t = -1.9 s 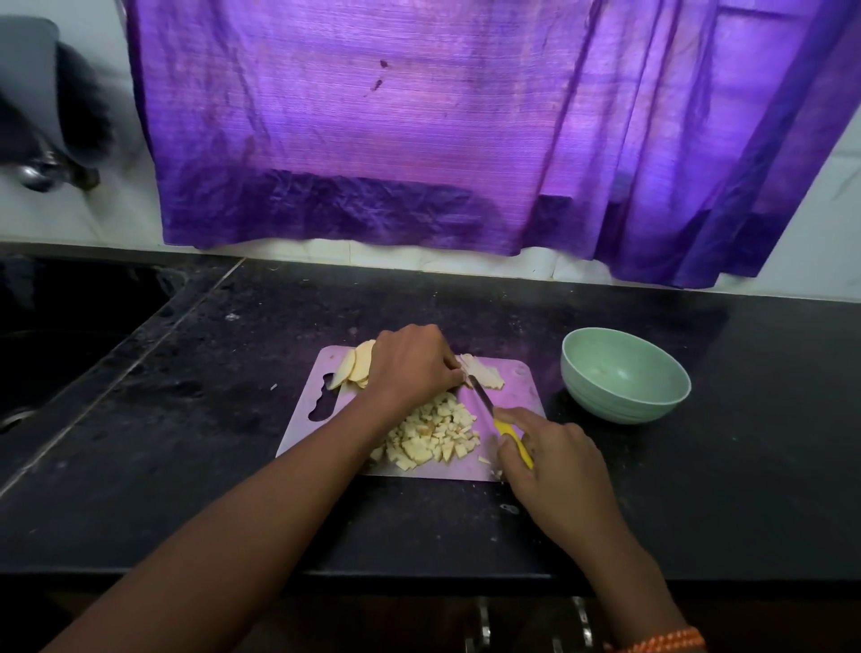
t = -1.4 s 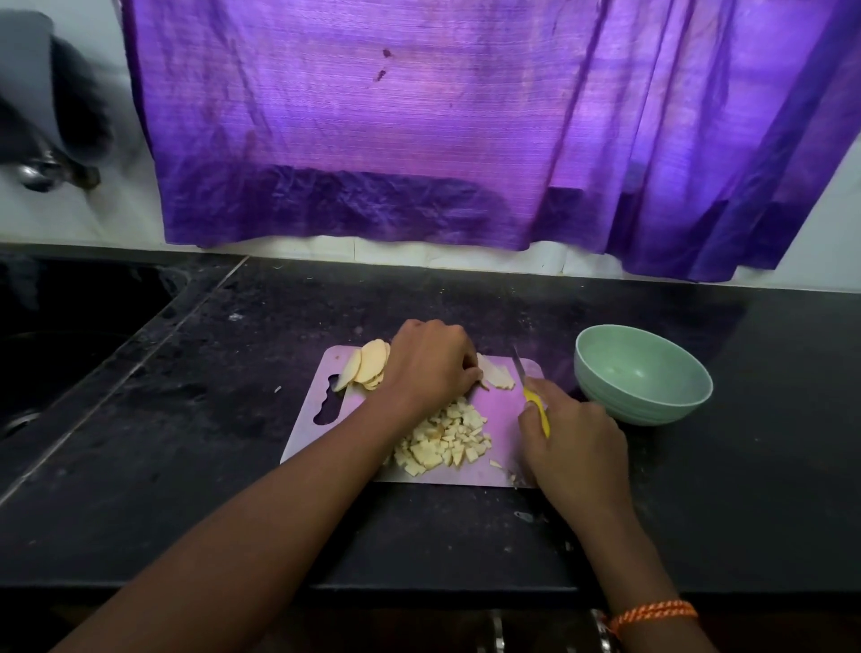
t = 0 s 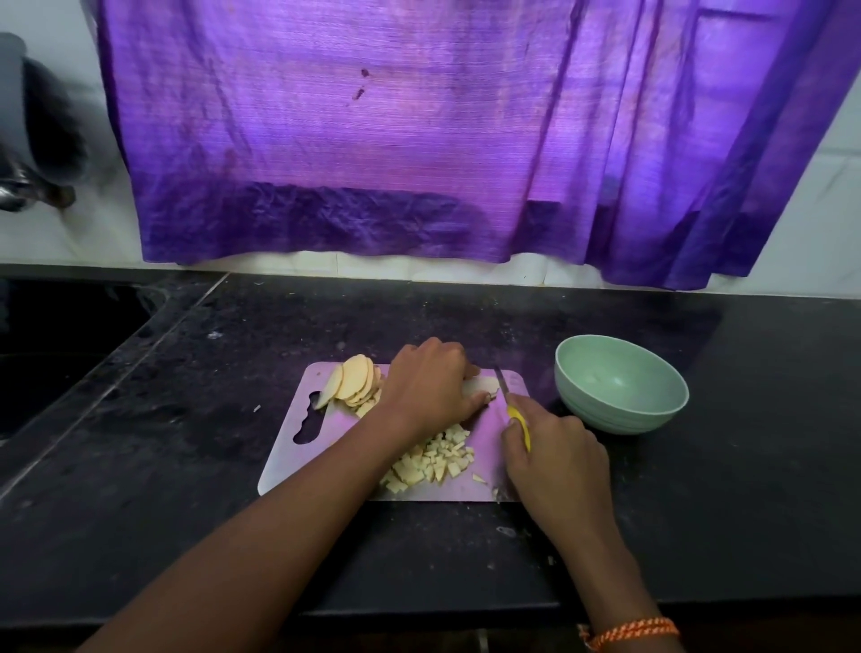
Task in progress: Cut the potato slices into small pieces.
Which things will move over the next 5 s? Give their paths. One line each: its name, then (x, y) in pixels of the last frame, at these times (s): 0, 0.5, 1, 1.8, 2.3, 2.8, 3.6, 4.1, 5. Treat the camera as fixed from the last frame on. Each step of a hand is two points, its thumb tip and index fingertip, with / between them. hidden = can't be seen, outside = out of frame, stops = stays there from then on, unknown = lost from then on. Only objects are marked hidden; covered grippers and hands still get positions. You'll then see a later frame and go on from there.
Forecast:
yellow-handled knife: (513, 409) (504, 413) (519, 447) (494, 412) (514, 431) (485, 406) (495, 416) (480, 418) (470, 413)
left hand: (493, 385)/(471, 365) (485, 379)/(465, 368) (482, 377)/(461, 377) (477, 378)/(454, 384) (472, 378)/(449, 381) (463, 378)/(449, 374) (457, 377)/(448, 372) (456, 376)/(444, 377) (450, 370)/(440, 372)
right hand: (513, 417)/(508, 380) (507, 421)/(500, 387) (517, 456)/(512, 418) (495, 418)/(489, 391) (514, 447)/(507, 402) (489, 410)/(481, 383) (498, 428)/(491, 389) (481, 425)/(475, 393) (475, 420)/(467, 389)

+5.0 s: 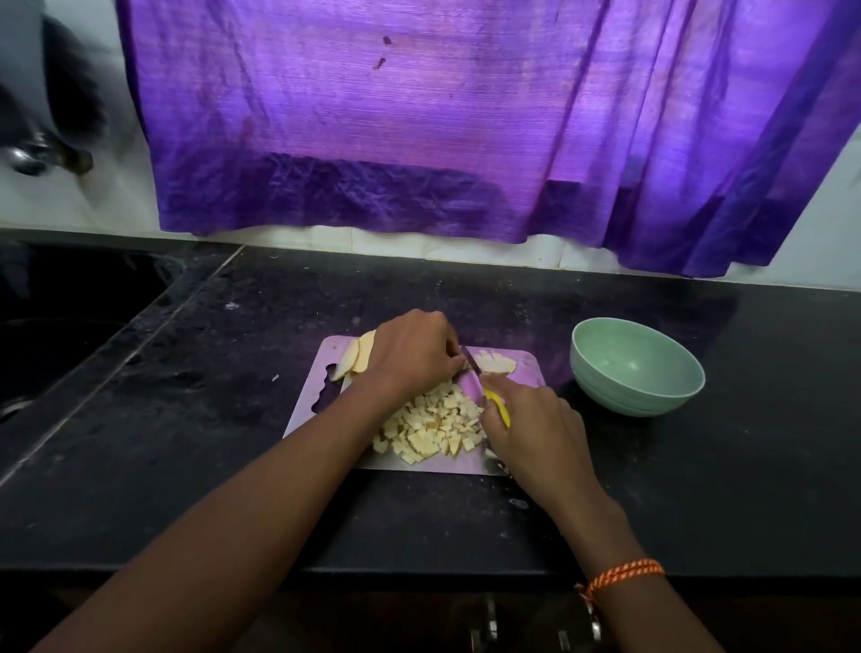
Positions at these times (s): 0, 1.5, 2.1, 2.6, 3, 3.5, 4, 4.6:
yellow-handled knife: (486, 389) (531, 396) (535, 396) (518, 411) (529, 401) (488, 399) (486, 397) (494, 393)
potato slice cut in strips: (490, 362) (481, 362) (461, 378) hidden hidden hidden hidden hidden
left hand: (465, 348)/(455, 350) (458, 344)/(454, 352) (439, 349)/(471, 355) (442, 358)/(482, 343) (430, 345)/(454, 369) (429, 332)/(450, 351) (450, 359)/(452, 355) (418, 340)/(426, 333)
right hand: (491, 396)/(483, 367) (544, 411)/(535, 378) (548, 409)/(535, 382) (534, 419)/(519, 393) (541, 409)/(532, 381) (504, 410)/(487, 379) (502, 406)/(488, 376) (514, 402)/(497, 377)

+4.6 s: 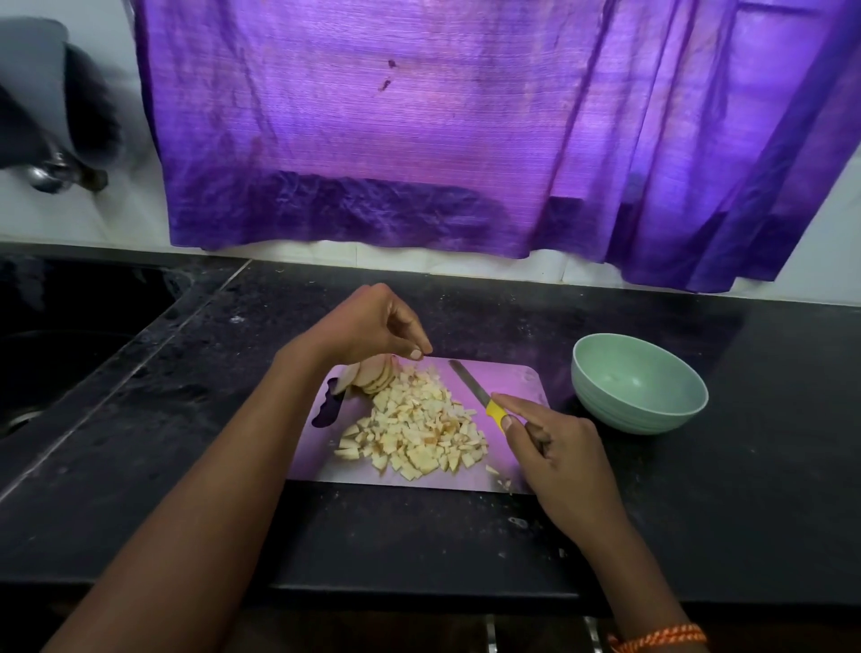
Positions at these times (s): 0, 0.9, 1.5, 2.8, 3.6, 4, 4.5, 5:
yellow-handled knife: (494, 409) (494, 411) (520, 398) (506, 398) (534, 453) (530, 414) (496, 400) (525, 441)
narrow potato slice: (346, 377) (348, 375) (442, 344) (486, 384) stops
left hand: (418, 355)/(427, 348) (363, 350)/(369, 341) (426, 334)/(450, 319) (490, 390)/(470, 372) (486, 383)/(473, 367) (483, 379)/(462, 373) (483, 379)/(468, 372) (482, 375)/(472, 367)
right hand: (513, 418)/(496, 393) (510, 419)/(494, 393) (532, 407)/(519, 383) (511, 402)/(507, 385) (530, 463)/(524, 427) (535, 432)/(528, 396) (499, 401)/(494, 383) (524, 455)/(520, 418)

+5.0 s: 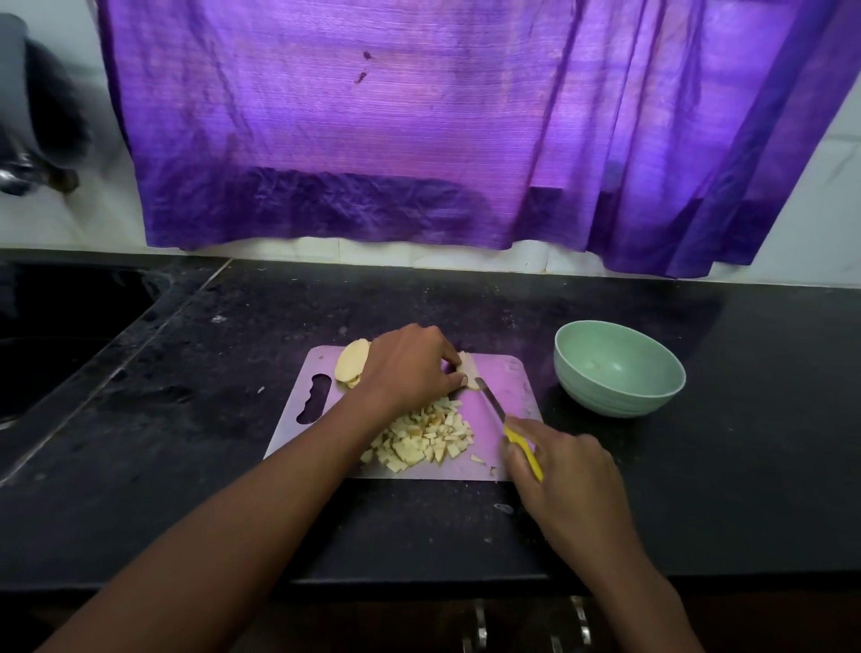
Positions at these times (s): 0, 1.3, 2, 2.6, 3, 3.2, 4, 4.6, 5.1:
yellow-handled knife: (509, 428) (486, 404) (498, 399) (485, 402) (515, 431) (524, 403) (515, 393) (506, 406) (517, 400)
left hand: (467, 365)/(457, 358) (462, 365)/(455, 360) (463, 366)/(450, 362) (459, 363)/(450, 360) (456, 360)/(451, 358) (457, 360)/(453, 359) (473, 368)/(478, 359) (477, 357)/(472, 349) (483, 359)/(469, 341)
right hand: (507, 442)/(503, 406) (487, 413)/(479, 388) (504, 414)/(498, 382) (489, 412)/(483, 383) (522, 448)/(513, 421) (527, 417)/(523, 388) (519, 405)/(515, 380) (508, 408)/(501, 375) (519, 407)/(513, 376)

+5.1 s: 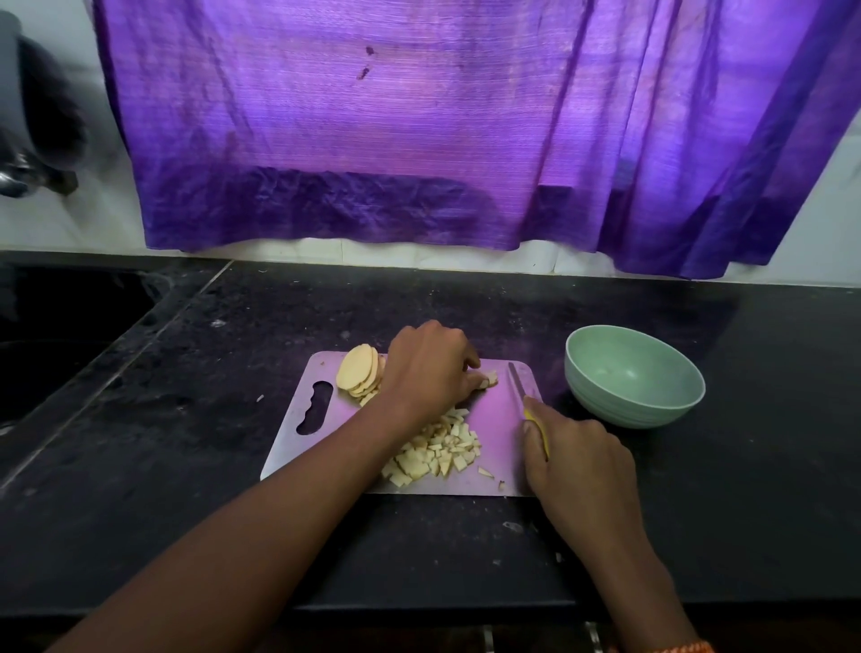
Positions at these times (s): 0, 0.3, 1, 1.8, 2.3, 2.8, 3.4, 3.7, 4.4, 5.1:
yellow-handled knife: (527, 411) (525, 409) (509, 410) (501, 402) (502, 417) (512, 423) (492, 408) (515, 438) (485, 404) (512, 409)
narrow potato slice: (487, 380) (487, 381) (486, 380) (480, 380) (483, 378) (478, 377) (483, 378) (484, 377) (481, 376) (469, 374)
left hand: (491, 365)/(476, 347) (488, 365)/(483, 351) (487, 365)/(474, 362) (474, 364)/(465, 357) (474, 364)/(466, 357) (468, 362)/(461, 354) (474, 364)/(465, 354) (472, 363)/(461, 357) (463, 364)/(456, 355) (449, 350)/(449, 351)
right hand: (529, 418)/(522, 385) (528, 419)/(519, 384) (510, 420)/(499, 393) (503, 414)/(495, 384) (504, 424)/(494, 396) (510, 439)/(500, 398) (495, 413)/(486, 385) (514, 448)/(505, 410) (491, 410)/(480, 380) (522, 428)/(512, 387)

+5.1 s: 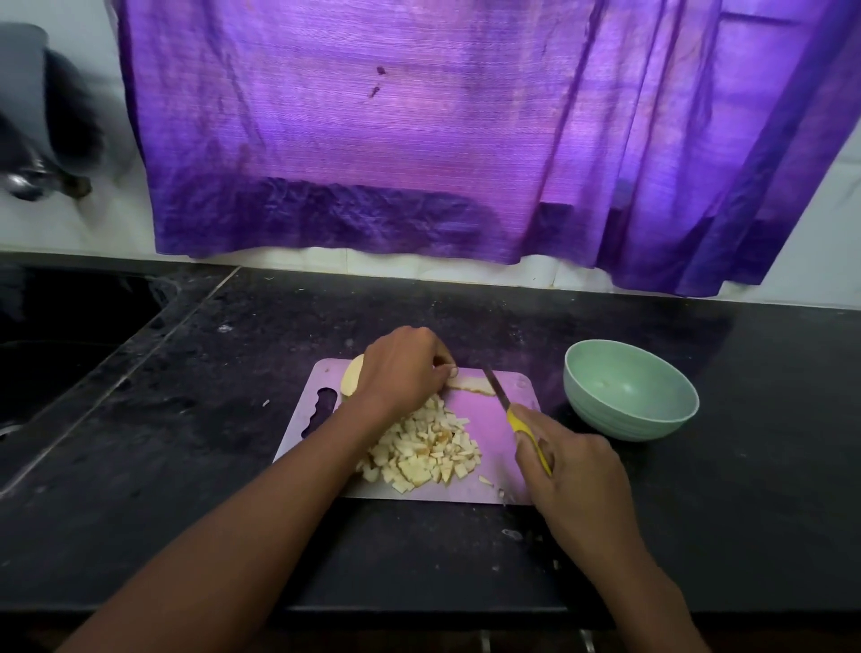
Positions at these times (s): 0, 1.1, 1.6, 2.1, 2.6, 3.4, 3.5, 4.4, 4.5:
yellow-handled knife: (513, 419) (525, 414) (512, 419) (485, 429) (505, 426) (489, 425) stops
narrow potato slice: (470, 384) (472, 384) (451, 393) hidden hidden hidden hidden hidden hidden
oval potato slice: (352, 374) (352, 374) (352, 374) (352, 374) (352, 374) (352, 374) (352, 374) (344, 367) (341, 359)
left hand: (451, 360)/(451, 361) (446, 363)/(447, 365) (422, 364)/(455, 365) (422, 359)/(452, 376) (413, 368)/(446, 385) (410, 361)/(425, 354) (395, 346)/(411, 346) (352, 333)/(360, 338) (347, 323)/(359, 326)
right hand: (522, 438)/(513, 397) (536, 431)/(530, 399) (526, 429)/(514, 405) (497, 438)/(486, 420) (517, 437)/(505, 409) (503, 437)/(489, 412) stops

